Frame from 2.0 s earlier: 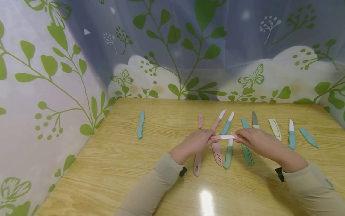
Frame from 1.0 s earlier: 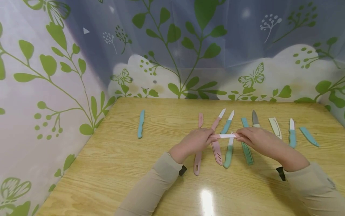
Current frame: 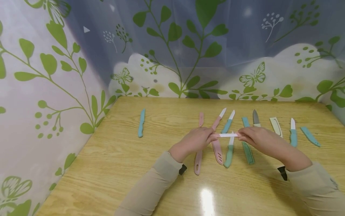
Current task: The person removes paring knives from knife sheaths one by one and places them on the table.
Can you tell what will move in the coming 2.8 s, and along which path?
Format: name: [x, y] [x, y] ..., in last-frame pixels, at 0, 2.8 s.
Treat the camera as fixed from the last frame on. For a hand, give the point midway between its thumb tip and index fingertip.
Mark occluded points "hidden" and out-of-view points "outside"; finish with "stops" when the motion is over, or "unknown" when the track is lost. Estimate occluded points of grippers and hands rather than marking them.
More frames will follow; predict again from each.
pink paring knife with white blade: [218, 136] [269, 158]
left hand: [213, 137] [262, 166]

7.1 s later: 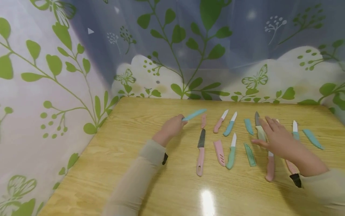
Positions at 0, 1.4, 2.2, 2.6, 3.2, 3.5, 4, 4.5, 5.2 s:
blue paring knife with white blade: [185, 119] [218, 143] [224, 147] stops
blue knife sheath: [196, 114] [227, 144] [231, 148] [231, 148] [232, 148] [232, 148] [233, 147] [234, 147] [236, 146]
left hand: [185, 122] [216, 145] [222, 147] [222, 148] [221, 148] stops
right hand: [251, 128] [225, 146] [226, 148] [225, 148] [226, 148] [227, 148] [228, 148] [228, 148] [231, 147]

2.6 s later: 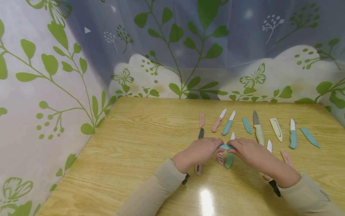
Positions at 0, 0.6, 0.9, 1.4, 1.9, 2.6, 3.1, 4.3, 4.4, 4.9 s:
blue knife sheath: [230, 147] [230, 147] [231, 147] [232, 146] [233, 146] [235, 145] [236, 145] [238, 144] stops
right hand: [224, 147] [225, 147] [226, 147] [226, 147] [227, 147] [229, 146] [230, 145] [232, 144] stops

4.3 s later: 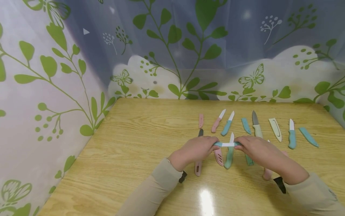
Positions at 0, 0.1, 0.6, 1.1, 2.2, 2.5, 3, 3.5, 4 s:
blue paring knife with white blade: [220, 144] [220, 144] [220, 144] [218, 142] [193, 134] [181, 131] [170, 134] [171, 137] [172, 139]
blue knife sheath: [237, 144] [237, 144] [238, 143] [242, 141] [239, 134] [221, 128] [196, 140] [183, 150] [187, 151]
left hand: [216, 146] [216, 146] [215, 145] [214, 144] [191, 136] [179, 134] [170, 137] [169, 140] [170, 143]
right hand: [231, 145] [231, 144] [231, 143] [235, 142] [231, 133] [213, 131] [192, 132] [183, 139] [184, 139]

